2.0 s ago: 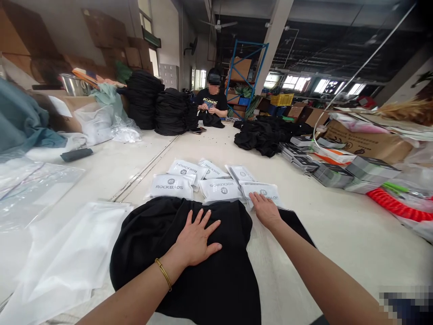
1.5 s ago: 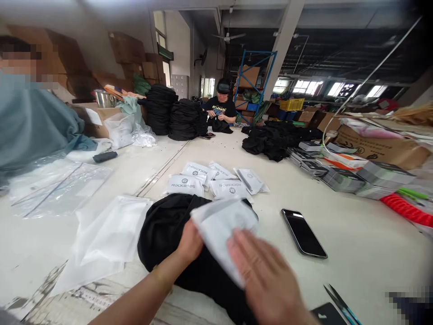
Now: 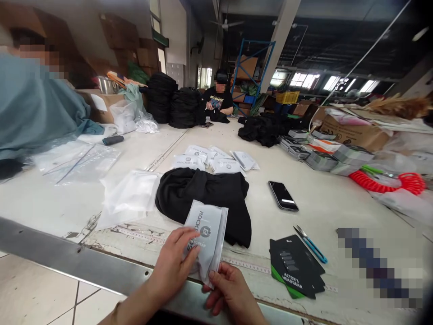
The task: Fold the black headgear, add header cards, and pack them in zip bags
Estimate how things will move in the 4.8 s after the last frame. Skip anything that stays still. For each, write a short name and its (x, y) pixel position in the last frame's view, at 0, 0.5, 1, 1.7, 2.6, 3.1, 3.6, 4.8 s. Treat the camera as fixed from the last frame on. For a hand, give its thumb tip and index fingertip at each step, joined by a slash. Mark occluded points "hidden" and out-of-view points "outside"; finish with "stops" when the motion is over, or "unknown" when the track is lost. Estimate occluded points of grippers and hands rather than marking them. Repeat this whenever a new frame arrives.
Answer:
frosted ROCKBROS zip bag: (205, 237) (195, 253) (194, 263) (199, 268) (193, 250) (129, 188) (138, 193) (133, 194)
black and green header card: hidden hidden hidden hidden hidden hidden (218, 247) (261, 251)
black fabric headgear: hidden hidden hidden hidden hidden hidden (237, 233) (222, 254)
left hand: (198, 249)/(201, 238) (193, 297)/outside (188, 302)/outside (193, 265)/(185, 236) (172, 239)/(180, 237) (112, 178)/(109, 182) (147, 192)/(143, 184) (221, 258)/(221, 230)
right hand: (208, 267)/(208, 275) (187, 295)/(186, 310) (221, 250)/(226, 262) (211, 268)/(211, 267) (198, 239)/(192, 238) unknown

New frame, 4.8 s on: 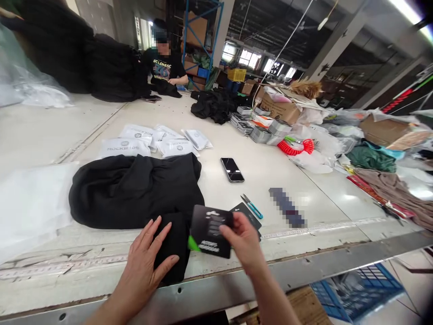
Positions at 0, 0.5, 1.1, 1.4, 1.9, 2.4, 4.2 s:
black and green header card: (211, 231) (233, 229) stops
black fabric headgear: (170, 248) (166, 245) (168, 244) (167, 242) (148, 247) (158, 249) (154, 251)
left hand: (171, 252)/(169, 223) (155, 243)/(141, 221) (173, 283)/(169, 237) (141, 256)/(139, 230) (134, 279)/(126, 244) outside (41, 243)/(48, 241)
right hand: (221, 226)/(224, 219) (238, 223)/(241, 211) (176, 240)/(180, 232) (180, 237)/(184, 229) (168, 246)/(170, 234) (193, 238)/(198, 226) (207, 212)/(211, 208)

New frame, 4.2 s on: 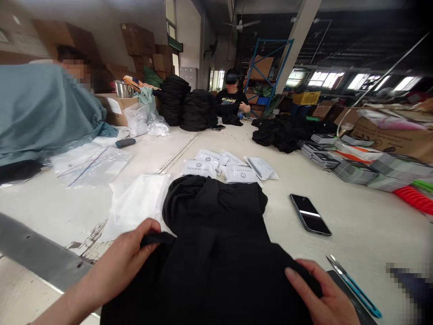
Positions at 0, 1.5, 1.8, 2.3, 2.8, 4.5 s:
frosted ROCKBROS zip bag: (240, 174) (240, 174) (236, 174) (242, 164) (243, 214) hidden
black fabric headgear: (213, 280) (217, 194) (215, 213) stops
left hand: (158, 236)/(160, 235) (232, 196)/(226, 183) (232, 196)/(226, 183) (233, 197)/(226, 184) (202, 188)/(216, 199) unknown
right hand: (287, 266)/(289, 261) (255, 177)/(258, 177) (250, 179)/(252, 180) (252, 170)/(260, 173) (275, 205)/(281, 213) (252, 268)/(251, 274)

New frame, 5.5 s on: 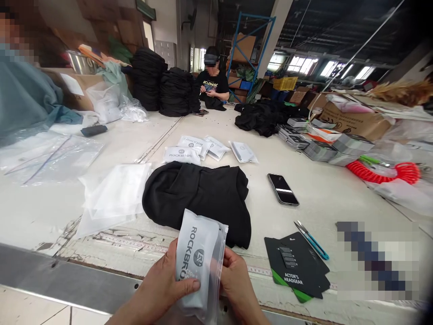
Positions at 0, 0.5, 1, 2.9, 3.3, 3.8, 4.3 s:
frosted ROCKBROS zip bag: (201, 262) (192, 264) (190, 258) (121, 189) (115, 192) stops
black and green header card: hidden (234, 273) (280, 264) (285, 261) stops
black fabric headgear: hidden (216, 269) (215, 266) (225, 255) (223, 263) (201, 257) (202, 260)
left hand: (196, 280)/(188, 243) (189, 250)/(183, 239) (191, 252)/(183, 241) (134, 190)/(127, 181) (227, 284)/(217, 236) (166, 245)/(158, 224) (173, 249)/(171, 224)
right hand: (204, 258)/(208, 255) (246, 264)/(247, 264) (299, 263)/(298, 254) (232, 248)/(234, 238) (233, 250)/(231, 239) (232, 252)/(232, 240) (226, 255)/(225, 248)

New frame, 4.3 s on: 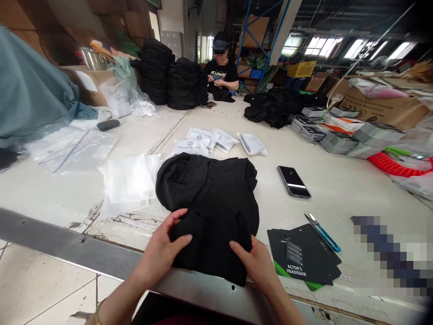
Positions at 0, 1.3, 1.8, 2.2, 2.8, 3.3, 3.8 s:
frosted ROCKBROS zip bag: (252, 144) (252, 144) (252, 144) (252, 144) (253, 141) (278, 137) (230, 192)
black fabric headgear: (211, 244) (240, 155) (212, 187) (211, 188) (211, 179) stops
left hand: (184, 232)/(182, 210) (190, 122)/(185, 120) (167, 197)/(180, 195) (229, 170)/(224, 161) (223, 172)/(223, 162) (264, 184)/(257, 170) (211, 189)/(212, 191)
right hand: (234, 240)/(233, 234) (325, 117)/(325, 111) (253, 236)/(247, 226) (264, 161)/(261, 163) (250, 152)/(250, 145) (292, 143)/(285, 146) (269, 199)/(267, 187)

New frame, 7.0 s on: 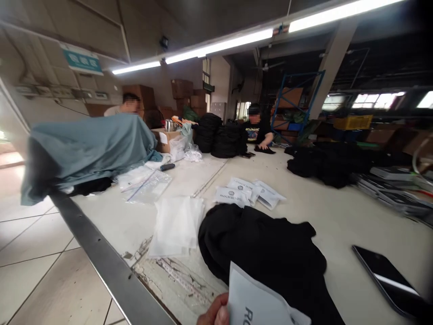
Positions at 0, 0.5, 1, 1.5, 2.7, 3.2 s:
frosted ROCKBROS zip bag: hidden (189, 255) (178, 219) (183, 228) stops
black fabric headgear: hidden hidden outside (277, 322) outside outside

